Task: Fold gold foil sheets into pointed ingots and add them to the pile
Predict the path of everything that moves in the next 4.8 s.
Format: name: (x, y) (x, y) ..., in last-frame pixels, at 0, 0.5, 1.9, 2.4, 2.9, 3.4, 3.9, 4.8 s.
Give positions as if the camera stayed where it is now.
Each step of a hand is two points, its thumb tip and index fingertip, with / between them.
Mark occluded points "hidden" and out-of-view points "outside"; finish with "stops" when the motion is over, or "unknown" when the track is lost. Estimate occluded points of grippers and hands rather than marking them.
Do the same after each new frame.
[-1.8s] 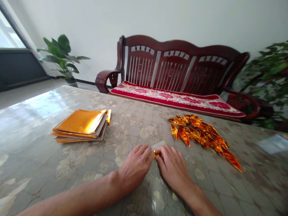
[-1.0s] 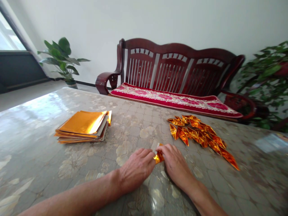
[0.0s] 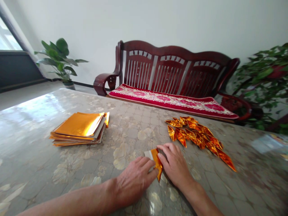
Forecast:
partly folded gold foil sheet: (156, 161) (158, 164) (158, 166) stops
right hand: (161, 153)/(157, 147) (161, 153)/(159, 153) (159, 155)/(154, 156) (159, 155)/(154, 155) (159, 155)/(154, 156) (159, 156)/(154, 156) (160, 156)/(154, 157) (159, 157)/(155, 160)

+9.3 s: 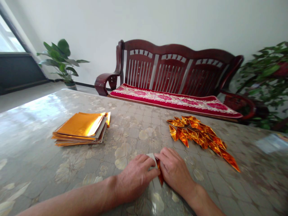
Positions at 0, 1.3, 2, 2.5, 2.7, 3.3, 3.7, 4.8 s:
partly folded gold foil sheet: (158, 166) (158, 166) (158, 170) (157, 167) (157, 167) (158, 168) (158, 171) (158, 175)
left hand: (153, 177)/(158, 176) (152, 177)/(157, 176) (150, 170)/(156, 169) (157, 182)/(159, 182) (156, 183)/(160, 182) (155, 185)/(161, 181) (153, 185)/(160, 182) (152, 185)/(162, 181)

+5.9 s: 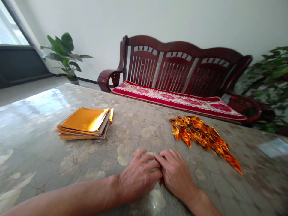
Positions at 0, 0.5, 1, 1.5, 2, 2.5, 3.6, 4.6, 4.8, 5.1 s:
partly folded gold foil sheet: (160, 172) (159, 168) stops
left hand: (158, 177)/(160, 176) (156, 180)/(157, 177) (156, 181)/(158, 177) stops
right hand: (160, 162)/(154, 157) (158, 162)/(153, 157) (161, 162)/(155, 158) (162, 161)/(154, 158) (160, 164)/(153, 160) (159, 165)/(154, 165) (165, 167)/(159, 170) (157, 161)/(152, 156) (159, 159)/(152, 153) (176, 156)/(164, 150)

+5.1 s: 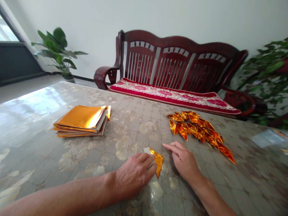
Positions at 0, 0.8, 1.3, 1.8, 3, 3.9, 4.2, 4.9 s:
partly folded gold foil sheet: (156, 160) (156, 160) (155, 157) (155, 156) (155, 153) (152, 152) (152, 148) (152, 152)
left hand: (152, 174)/(157, 169) (152, 173)/(158, 169) (147, 161)/(155, 164) (152, 165)/(155, 159) (153, 167)/(158, 162) (148, 177)/(151, 169) (145, 162)/(149, 159) (147, 164)/(152, 160)
right hand: (173, 150)/(161, 145) (169, 156)/(159, 158) (165, 157)/(160, 157) (156, 160)/(158, 156) (160, 153)/(158, 153) (161, 159)/(158, 162) (161, 158)/(155, 158) (161, 156)/(155, 157)

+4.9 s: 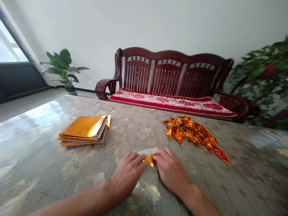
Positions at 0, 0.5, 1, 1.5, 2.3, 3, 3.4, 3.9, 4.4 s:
left hand: (145, 169)/(149, 164) (142, 161)/(147, 155) (147, 165)/(148, 168) (144, 162)/(143, 166) (145, 160)/(138, 163) (143, 160)/(141, 159) (144, 165)/(145, 163) (141, 166)/(144, 162) (143, 170)/(145, 168)
right hand: (157, 160)/(153, 162) (153, 160)/(149, 161) (154, 165)/(151, 166) (152, 163)/(152, 168) (153, 159)/(153, 165) (152, 159)/(153, 164) (151, 158)/(151, 161) (152, 159)/(149, 156) (155, 158)/(148, 154)

